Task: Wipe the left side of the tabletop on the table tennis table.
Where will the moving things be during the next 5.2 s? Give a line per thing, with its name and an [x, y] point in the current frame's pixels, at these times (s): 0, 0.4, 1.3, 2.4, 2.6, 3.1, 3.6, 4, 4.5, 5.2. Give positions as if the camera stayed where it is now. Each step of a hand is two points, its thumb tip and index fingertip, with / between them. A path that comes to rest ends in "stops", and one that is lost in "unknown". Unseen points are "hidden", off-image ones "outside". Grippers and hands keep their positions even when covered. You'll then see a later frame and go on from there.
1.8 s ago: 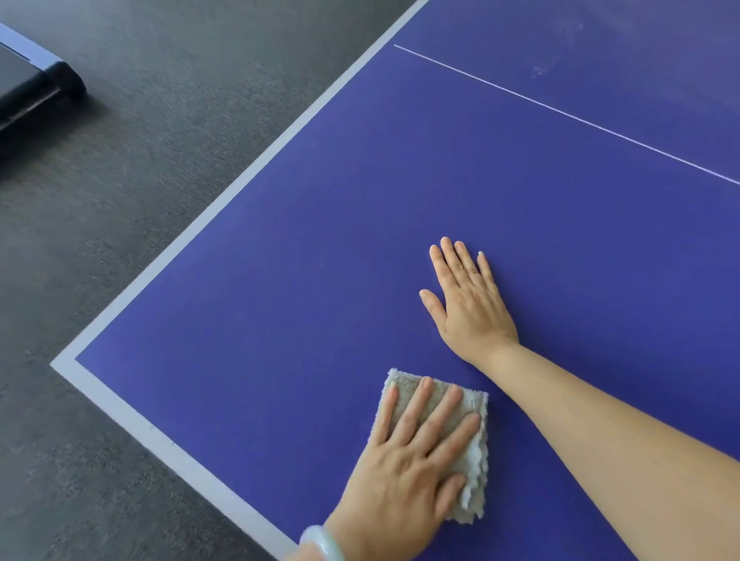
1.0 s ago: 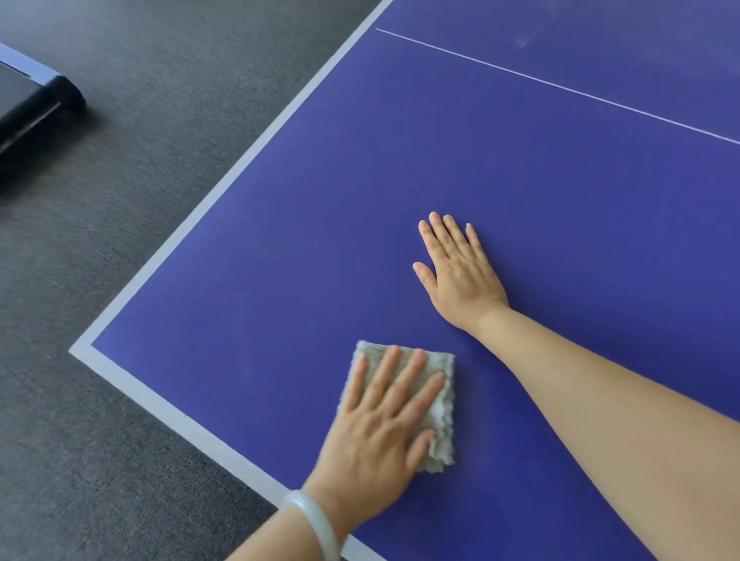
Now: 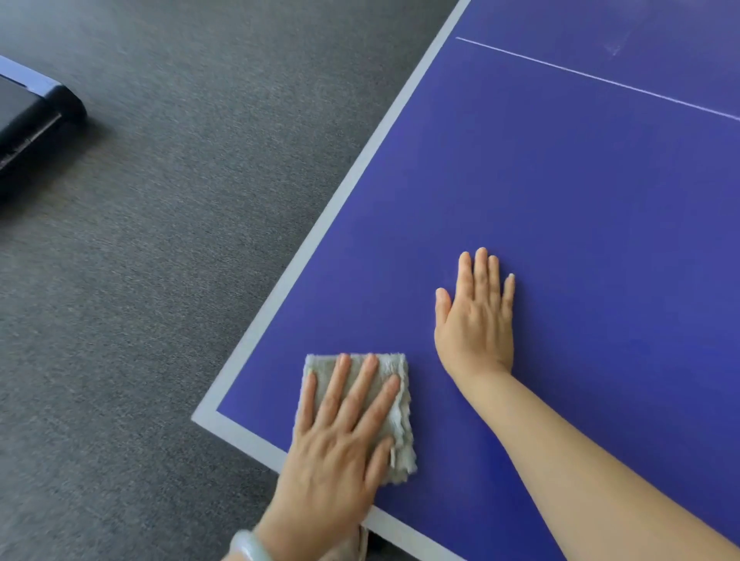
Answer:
gray cleaning cloth: [354, 416] [260, 334] [431, 342] [442, 187] [397, 150] [448, 133] [431, 158] [462, 76] [443, 130] [441, 238]
left hand: [386, 439]/[390, 380] [267, 347]/[266, 299] [461, 369]/[477, 321] [466, 199]/[470, 165] [419, 155]/[415, 125] [472, 142]/[481, 116] [454, 179]/[462, 148] [486, 80]/[492, 55] [470, 138]/[472, 110] [441, 276]/[436, 220]
right hand: [444, 290]/[472, 254] [450, 291]/[475, 256] [499, 282]/[519, 248] [519, 173]/[549, 151] [520, 172]/[547, 154] [522, 159]/[545, 167] [522, 153]/[540, 156] [531, 148]/[543, 163] [523, 169]/[541, 157] [468, 227]/[482, 228]

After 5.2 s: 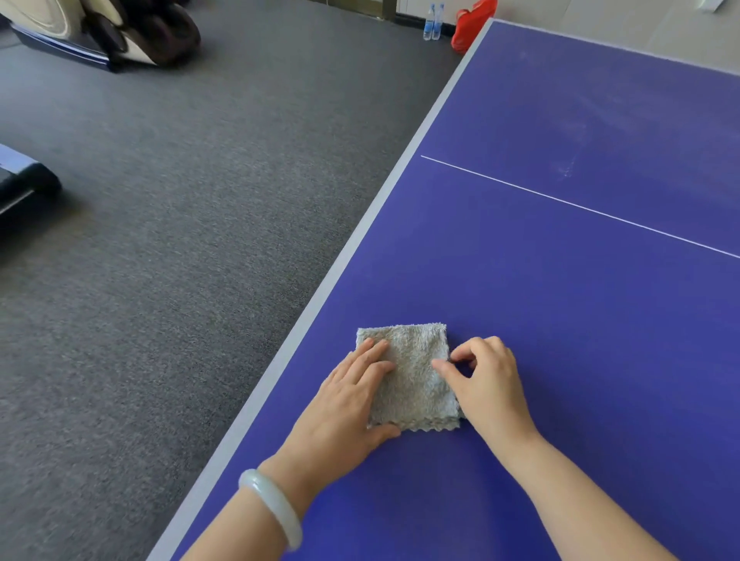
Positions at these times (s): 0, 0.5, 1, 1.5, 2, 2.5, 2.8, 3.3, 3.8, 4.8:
gray cleaning cloth: [407, 376] [414, 358] [370, 372] [404, 335] [394, 399] [404, 305] [464, 283] [480, 244] [487, 220] [517, 388]
left hand: [407, 426]/[401, 358] [385, 318]/[376, 303] [348, 345]/[341, 316] [295, 347]/[316, 316] [293, 351]/[301, 307] [297, 343]/[296, 311] [306, 335]/[301, 295] [354, 268]/[351, 233] [357, 270]/[352, 235] [353, 273]/[355, 243]
right hand: [436, 362]/[451, 363] [446, 349]/[452, 346] [413, 338]/[406, 346] [387, 352]/[361, 337] [369, 401]/[332, 361] [375, 294]/[376, 258] [442, 268]/[444, 241] [459, 231]/[461, 204] [471, 207]/[485, 188] [497, 365]/[518, 329]

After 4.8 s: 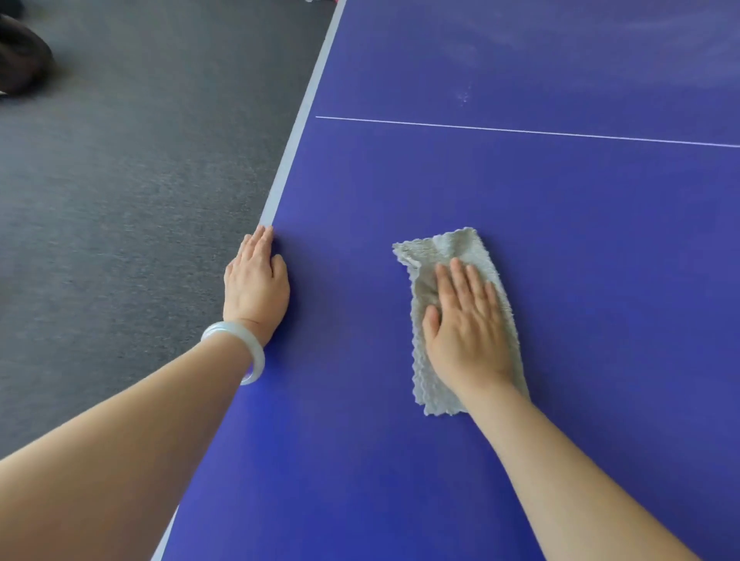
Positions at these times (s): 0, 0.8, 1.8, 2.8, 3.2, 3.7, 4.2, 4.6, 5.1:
gray cleaning cloth: [462, 322] [699, 505] [710, 397] [633, 352] outside outside [686, 219] outside outside
left hand: [269, 258]/[263, 226] [344, 380]/[326, 333] [551, 313]/[547, 278] [569, 313]/[547, 277] [614, 326]/[588, 297] outside/[722, 258] outside/[719, 261] [737, 294]/[712, 260] [734, 294]/[713, 262]
right hand: [438, 305]/[450, 264] [675, 472]/[729, 449] [683, 381]/[669, 331] [604, 342]/[585, 299] outside outside [673, 213]/[649, 186] outside outside

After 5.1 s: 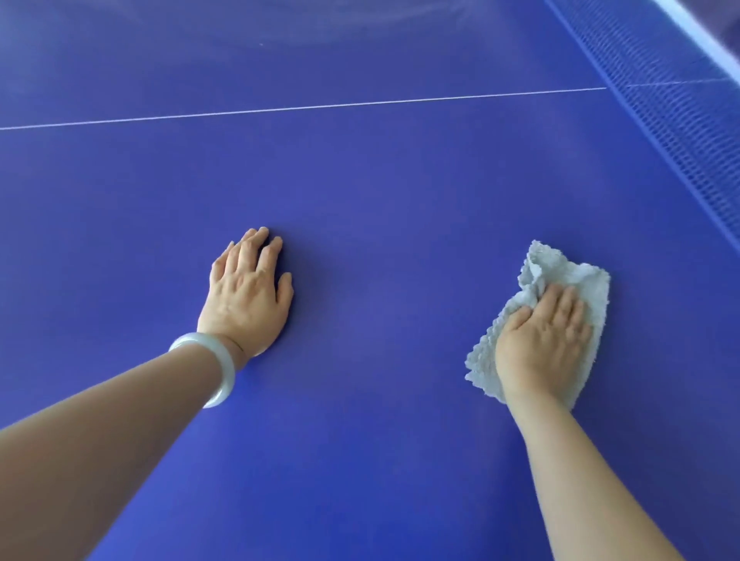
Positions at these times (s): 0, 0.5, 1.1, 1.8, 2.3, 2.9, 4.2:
gray cleaning cloth: [546, 330] [603, 363] [651, 459] [639, 470] [686, 429] [580, 332] [629, 206]
left hand: [281, 274]/[271, 242] [399, 365]/[398, 316] [398, 362]/[398, 314] [502, 289]/[494, 249] [507, 283]/[499, 247] [515, 277]/[505, 242] [501, 218]/[477, 191]
right hand: [531, 311]/[563, 288] [588, 345]/[605, 317] [640, 437]/[669, 409] [618, 443]/[627, 398] [670, 404]/[674, 364] [559, 312]/[560, 275] [611, 189]/[624, 162]

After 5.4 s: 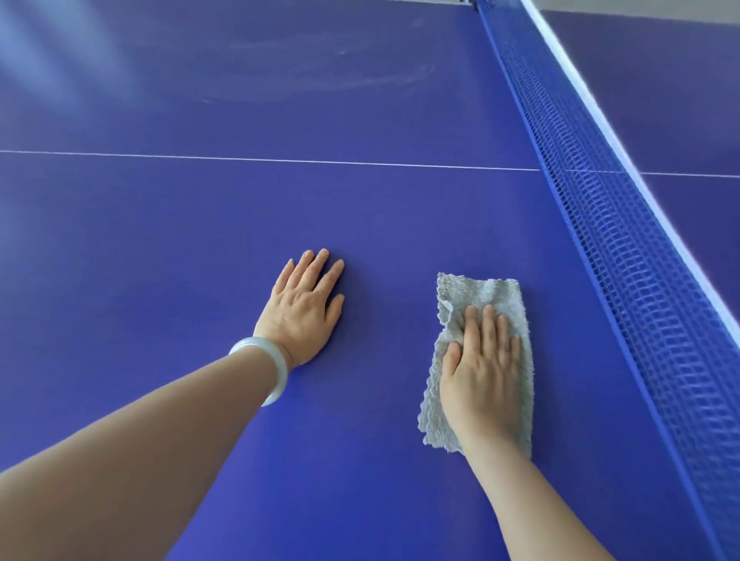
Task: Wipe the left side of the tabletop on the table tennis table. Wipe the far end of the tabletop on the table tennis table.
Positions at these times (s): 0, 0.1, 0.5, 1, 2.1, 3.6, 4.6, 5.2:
gray cleaning cloth: [480, 363] [468, 379] [367, 500] outside hidden outside outside outside
left hand: [335, 293]/[335, 258] [327, 307]/[325, 272] outside/[128, 490] outside unknown
right hand: [459, 344]/[479, 309] [446, 358]/[464, 321] [334, 485]/[340, 431] outside unknown

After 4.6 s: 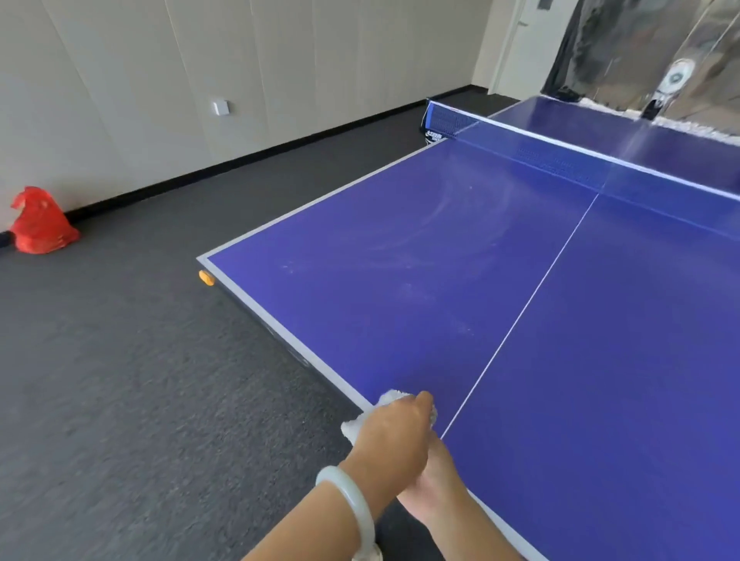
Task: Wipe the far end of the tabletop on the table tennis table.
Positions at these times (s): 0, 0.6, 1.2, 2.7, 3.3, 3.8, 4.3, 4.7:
gray cleaning cloth: [382, 416] [444, 349] [425, 378] [389, 364] [437, 358] [399, 359] [394, 354] [415, 328]
left hand: [411, 427]/[422, 417] [410, 360]/[410, 362] [357, 307]/[353, 306] [349, 312]/[354, 303] stops
right hand: [400, 415]/[391, 418] [445, 324]/[456, 318] [419, 357]/[442, 348] [378, 349]/[393, 333] [435, 337]/[459, 329] [384, 345]/[403, 332] [381, 340]/[398, 324] [408, 310]/[425, 299]

